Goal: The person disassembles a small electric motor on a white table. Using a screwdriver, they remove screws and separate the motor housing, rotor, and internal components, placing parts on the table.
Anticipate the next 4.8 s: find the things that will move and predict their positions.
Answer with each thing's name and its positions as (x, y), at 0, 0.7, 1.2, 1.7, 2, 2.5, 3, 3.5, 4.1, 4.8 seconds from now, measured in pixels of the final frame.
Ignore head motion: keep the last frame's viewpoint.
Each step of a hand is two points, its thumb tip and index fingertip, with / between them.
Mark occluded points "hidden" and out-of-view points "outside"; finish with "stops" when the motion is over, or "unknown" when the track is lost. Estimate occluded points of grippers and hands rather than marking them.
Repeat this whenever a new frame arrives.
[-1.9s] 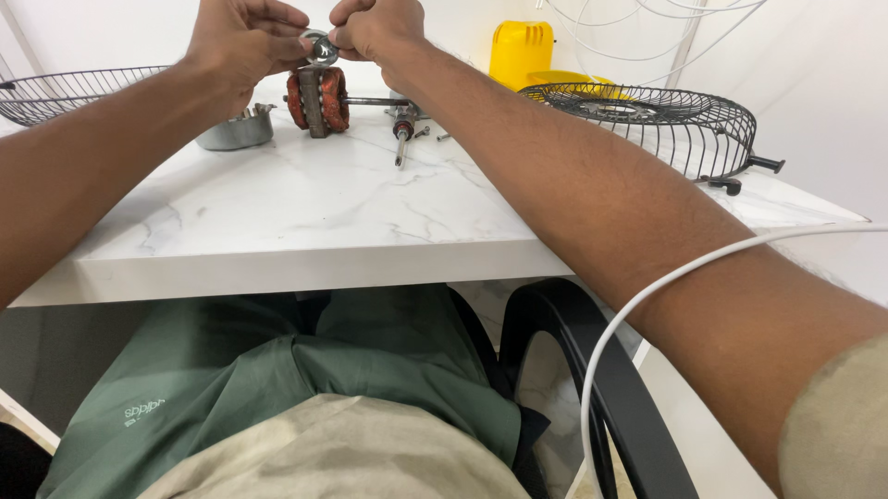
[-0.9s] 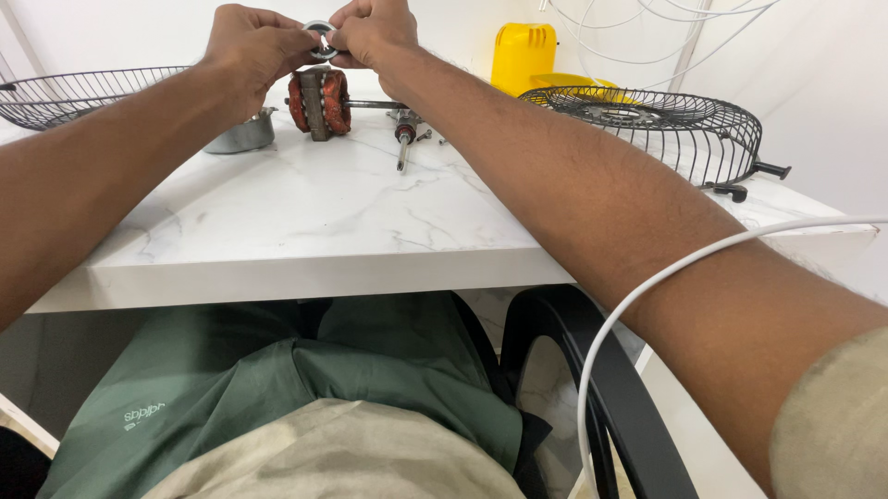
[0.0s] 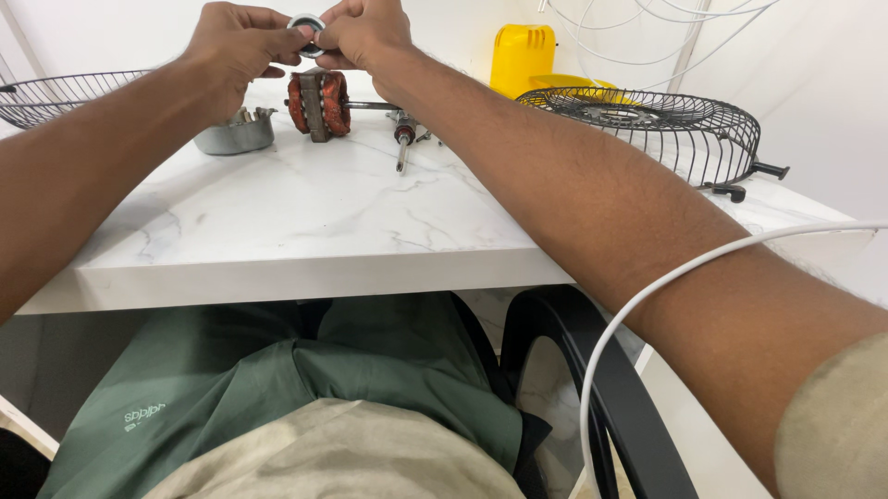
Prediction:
small silver bearing retainer ring: (307, 36) (246, 36) (216, 54) (261, 41) (277, 51) (272, 28) (254, 54) (252, 92) (248, 99) (250, 106)
grey metal motor housing cover: (236, 134) (236, 134) (236, 134) (236, 134) (236, 134) (240, 130) (244, 109) stops
left hand: (307, 37)/(301, 41) (239, 44)/(234, 38) (219, 60)/(221, 50) (252, 53)/(244, 36) (265, 64)/(266, 41) (225, 105)/(219, 120) (220, 87)/(227, 90) (233, 56)/(235, 65) (243, 51)/(241, 62) (246, 49)/(244, 64)
right hand: (321, 39)/(326, 33) (235, 128)/(242, 121) (240, 79)/(240, 80) (272, 22)/(270, 41) (286, 40)/(285, 50) (275, 21)/(272, 29) (258, 46)/(249, 39) (244, 85)/(247, 71) (247, 91)/(253, 83) (247, 98)/(254, 86)

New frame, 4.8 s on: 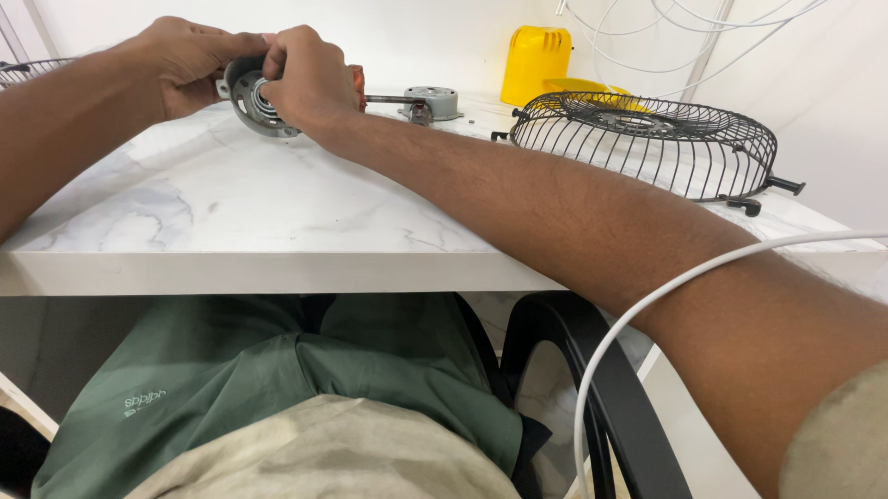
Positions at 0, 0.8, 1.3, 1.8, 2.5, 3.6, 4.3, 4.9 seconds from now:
small silver bearing retainer ring: (266, 97) hidden hidden (280, 73) hidden hidden hidden hidden
grey metal motor housing cover: (262, 96) (255, 90) (265, 101) (271, 66) (293, 33) (252, 58) (267, 61) (268, 99)
left hand: (265, 39)/(262, 55) (257, 38)/(252, 58) (262, 48)/(259, 67) (252, 5)/(263, 27) outside/(256, 12) (248, 26)/(246, 40) (259, 35)/(265, 37) (265, 72)/(269, 72)
right hand: (263, 89)/(272, 77) (259, 85)/(269, 85) (279, 96)/(272, 99) (276, 82)/(312, 38) (319, 38)/(321, 13) (291, 91)/(268, 51) (272, 22)/(275, 41) (421, 61)/(416, 63)

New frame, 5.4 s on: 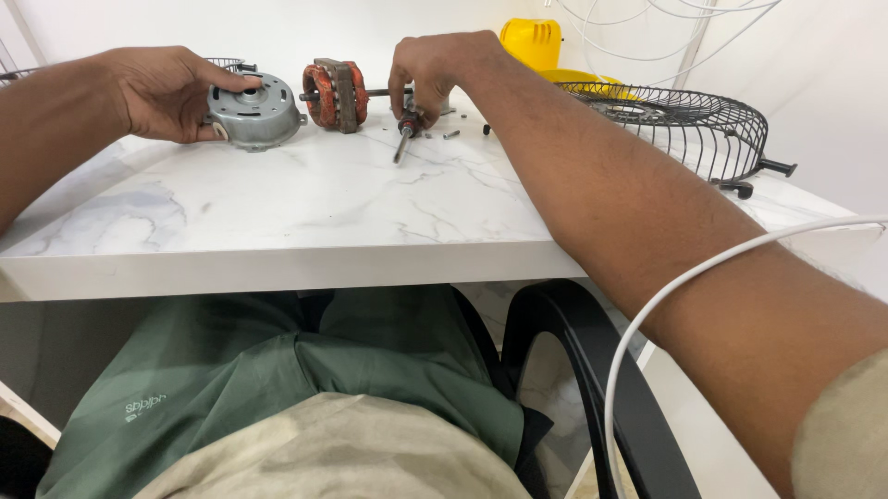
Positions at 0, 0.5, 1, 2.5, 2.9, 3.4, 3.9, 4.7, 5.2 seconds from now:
red and black screwdriver: (411, 122) (405, 95) (314, 7) (271, 19) (280, 17) (274, 11) (269, 7) (284, 14) (267, 20)
left hand: (254, 84)/(253, 96) (253, 94)/(250, 100) (261, 94)/(259, 99) (259, 95)/(254, 96) (258, 95)/(254, 97) (259, 94)/(258, 97) (260, 96)/(257, 97) stops
right hand: (438, 127)/(404, 115) (454, 104)/(436, 82) outside/(297, 1) (280, 11)/(282, 26) (285, 24)/(292, 16) (283, 24)/(282, 22) (276, 16)/(279, 15) (284, 29)/(289, 15) (276, 42)/(280, 23)

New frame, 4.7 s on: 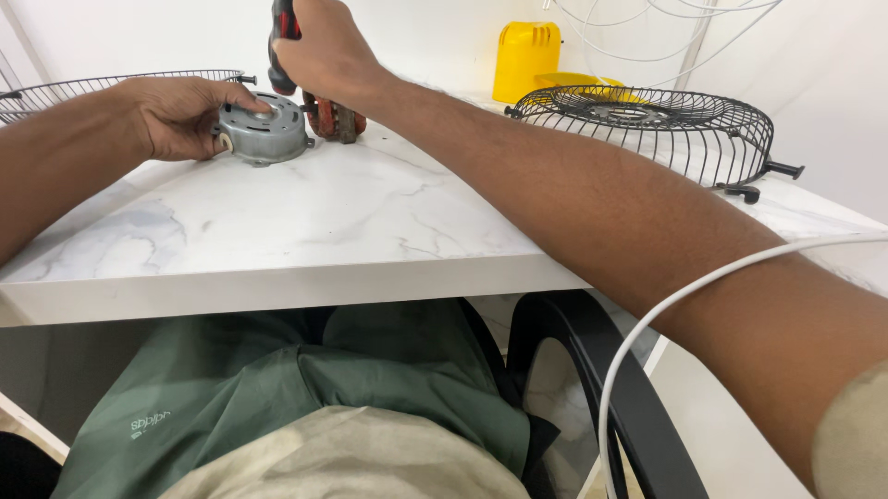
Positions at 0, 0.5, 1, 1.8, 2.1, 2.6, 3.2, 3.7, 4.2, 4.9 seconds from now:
grey metal motor housing cover: (264, 129) (269, 131) (263, 128) (264, 121) (258, 136) (262, 121) (245, 101) (250, 122) (254, 131) (255, 134)
red and black screwdriver: (284, 28) (267, 33) (288, 38) (332, 62) (306, 42) (324, 97) (305, 37) (288, 67) (282, 98) (296, 92)
left hand: (266, 107)/(265, 104) (269, 108)/(267, 105) (264, 105)/(263, 104) (256, 104)/(262, 100) (255, 112)/(257, 111) (249, 91)/(258, 97) (247, 89)/(257, 77) (252, 89)/(254, 97) (264, 104)/(259, 115) (263, 107)/(258, 122)
right hand: (286, 41)/(291, 26) (279, 53)/(283, 34) (292, 59)/(300, 25) (299, 4)/(297, 30) (299, 75)/(311, 76) (266, 77)/(295, 108) (276, 44)/(299, 51) (261, 83)/(295, 92) (262, 155)/(293, 103) (288, 144)/(307, 112)

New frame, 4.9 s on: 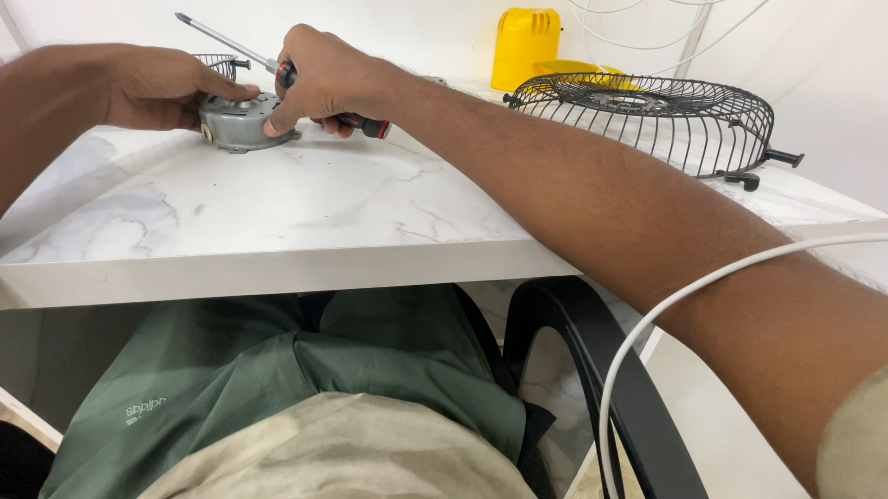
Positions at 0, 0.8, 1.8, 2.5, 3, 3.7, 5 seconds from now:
grey metal motor housing cover: (246, 121) (263, 128) (254, 90) (249, 86) (243, 90) (244, 118) (250, 122)
red and black screwdriver: (287, 76) (341, 87) (328, 86) (321, 89) (325, 93) (296, 64) (283, 43)
left hand: (253, 93)/(249, 108) (270, 137)/(250, 97) (230, 35)/(248, 66) (227, 37)/(242, 54) (227, 41)/(243, 60) (245, 76)/(249, 91) (245, 79)/(256, 96)
right hand: (279, 131)/(299, 97) (271, 14)/(294, 46) (264, 41)/(291, 71) (256, 34)/(283, 67) (254, 41)/(286, 78) (268, 64)/(300, 72) outside

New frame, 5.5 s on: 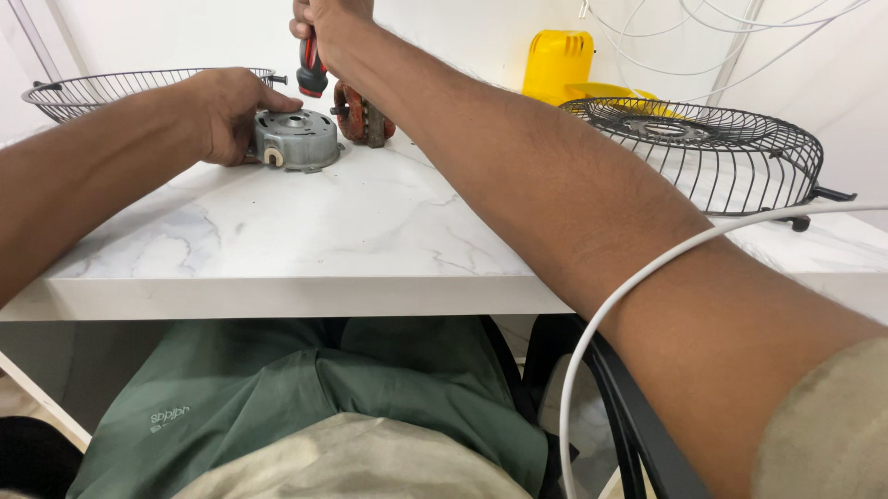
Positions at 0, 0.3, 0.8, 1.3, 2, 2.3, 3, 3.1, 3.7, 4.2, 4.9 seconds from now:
grey metal motor housing cover: (296, 140) (297, 141) (297, 139) (294, 139) (298, 136) (293, 136) (294, 139) (293, 137) (292, 135) (292, 132) (284, 121)
red and black screwdriver: (311, 54) (308, 47) (307, 56) (313, 77) (308, 43) (307, 65) (315, 76) (316, 76) (316, 38) (321, 63) (377, 99)
left hand: (296, 101)/(301, 119) (302, 105)/(305, 120) (301, 103)/(307, 112) (295, 100)/(301, 114) (295, 99)/(306, 114) (291, 100)/(295, 111) (293, 100)/(292, 111) (292, 101)/(291, 110) (288, 94)/(288, 102) (285, 91)/(284, 102) (279, 75)/(283, 89)
right hand: outside/(321, 3) outside outside/(318, 4) outside/(318, 10) outside outside/(306, 3) outside/(321, 16) outside/(322, 14) outside outside/(340, 9) (312, 64)/(327, 79)

